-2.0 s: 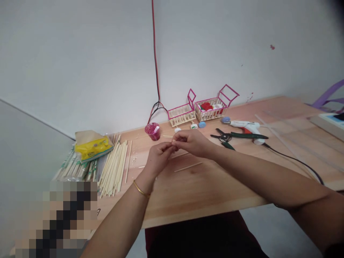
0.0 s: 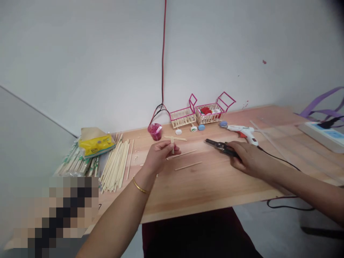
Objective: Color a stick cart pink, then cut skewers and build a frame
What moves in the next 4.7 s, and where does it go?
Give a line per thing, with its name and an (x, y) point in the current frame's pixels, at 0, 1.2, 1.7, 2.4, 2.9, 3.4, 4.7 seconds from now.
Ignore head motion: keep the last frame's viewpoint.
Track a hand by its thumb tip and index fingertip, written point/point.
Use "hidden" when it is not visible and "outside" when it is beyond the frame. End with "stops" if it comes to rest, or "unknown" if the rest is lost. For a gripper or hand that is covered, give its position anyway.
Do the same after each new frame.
green-handled pruning shears: (226, 148) (188, 147) (189, 150) (191, 151) stops
short wooden stick: (172, 145) hidden (178, 155) (179, 157) stops
short wooden stick: (174, 145) hidden (179, 155) (180, 158) stops
left hand: (176, 144)/(176, 147) (183, 150)/(185, 152) (183, 152)/(182, 154) (184, 155)/(184, 157) stops
right hand: (232, 157)/(225, 146) (203, 160)/(185, 142) (202, 162)/(189, 160) (205, 163)/(188, 156) (204, 163)/(192, 160) (204, 163)/(192, 159) (206, 163)/(194, 161)

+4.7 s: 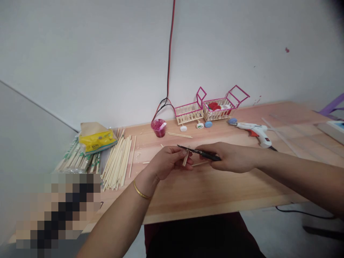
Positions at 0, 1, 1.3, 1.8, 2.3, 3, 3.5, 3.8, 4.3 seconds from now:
green-handled pruning shears: (199, 152) (197, 150) (195, 147) (196, 148) (194, 147) (232, 136) (238, 136) stops
short wooden stick: (185, 158) hidden hidden hidden hidden (184, 149) (180, 144) (176, 145) (176, 146)
short wooden stick: (187, 159) hidden hidden hidden hidden (186, 150) (185, 149) hidden hidden
left hand: (191, 153)/(191, 156) (192, 151)/(193, 159) (189, 150)/(189, 157) (192, 151)/(192, 158) (188, 149)/(189, 156) (187, 145)/(187, 145) (186, 145)/(184, 145) (181, 145)/(179, 142) (175, 140)/(173, 142)
right hand: (215, 164)/(201, 162) (208, 161)/(195, 151) (205, 158)/(193, 148) (208, 158)/(193, 142) (203, 155)/(197, 146) (230, 143)/(233, 129) (188, 151)/(188, 151) (198, 146)/(195, 143) (203, 140)/(202, 141)

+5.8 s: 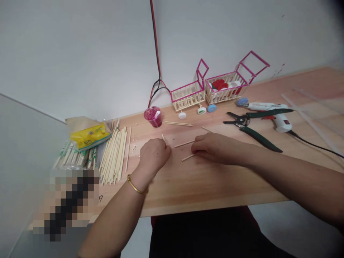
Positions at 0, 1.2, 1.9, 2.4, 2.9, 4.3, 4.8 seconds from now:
short wooden stick: (165, 142) (169, 143) (173, 143) (165, 139) (160, 136) stops
left hand: (166, 147)/(163, 152) (170, 149)/(168, 153) (168, 148)/(167, 151) (162, 146)/(161, 148) (168, 147)/(167, 151) (167, 145)/(168, 148) (168, 148)/(169, 149)
right hand: (196, 152)/(196, 158) (191, 143)/(189, 145) (190, 141)/(190, 143) stops

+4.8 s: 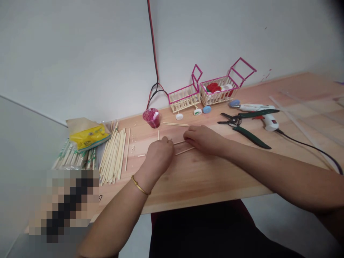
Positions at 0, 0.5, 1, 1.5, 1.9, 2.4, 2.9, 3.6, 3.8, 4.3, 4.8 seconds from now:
short wooden stick: (159, 136) (159, 136) (159, 136) (159, 136) (159, 136) (159, 136) (159, 136) (158, 137) (162, 136) (171, 142) (172, 142)
left hand: (166, 147)/(168, 148) (168, 146)/(167, 146) (164, 139)/(164, 143) (166, 143)/(169, 146) (166, 146)/(167, 149) (163, 139)/(162, 141) (129, 195)/(118, 204) (157, 141)/(155, 145) (162, 142)/(160, 146) (172, 149)/(169, 154) (173, 149)/(169, 156)
right hand: (186, 140)/(186, 141) (186, 140)/(186, 141) (187, 139)/(187, 141) (187, 139)/(186, 141) (187, 139)/(186, 141) (187, 139)/(186, 141) (187, 139)/(185, 140) (189, 143)/(187, 145) (189, 148)/(189, 149) (189, 150)/(190, 153) (187, 149)/(189, 153)

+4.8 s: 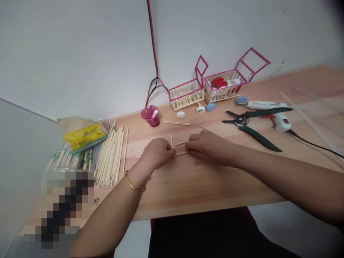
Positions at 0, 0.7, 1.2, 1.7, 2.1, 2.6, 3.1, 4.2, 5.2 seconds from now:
left hand: (173, 151)/(169, 158) (173, 150)/(169, 157) (173, 150)/(169, 158) (170, 149)/(167, 158) (168, 149)/(169, 154) (168, 145)/(170, 149) stops
right hand: (189, 151)/(190, 154) (189, 152)/(192, 156) (189, 152)/(188, 155) (196, 135)/(194, 137) (193, 139)/(194, 143) (193, 139)/(194, 143) (192, 140)/(193, 143) (206, 130)/(203, 132) (196, 140)/(197, 142)

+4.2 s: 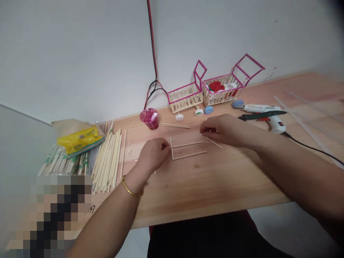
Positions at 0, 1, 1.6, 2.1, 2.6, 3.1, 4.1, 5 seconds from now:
left hand: (167, 148)/(169, 151) (168, 148)/(170, 150) (169, 148)/(170, 150) (168, 148)/(170, 150) (165, 149)/(167, 151) (167, 159)/(169, 161) (160, 161)/(160, 163) (144, 167)/(147, 170)
right hand: (205, 132)/(202, 135) (195, 142)/(196, 145) (193, 141)/(194, 143) (196, 138)/(195, 141) (208, 132)/(205, 135) (204, 152)/(204, 153) (201, 156)/(201, 154) (202, 155)/(203, 154)

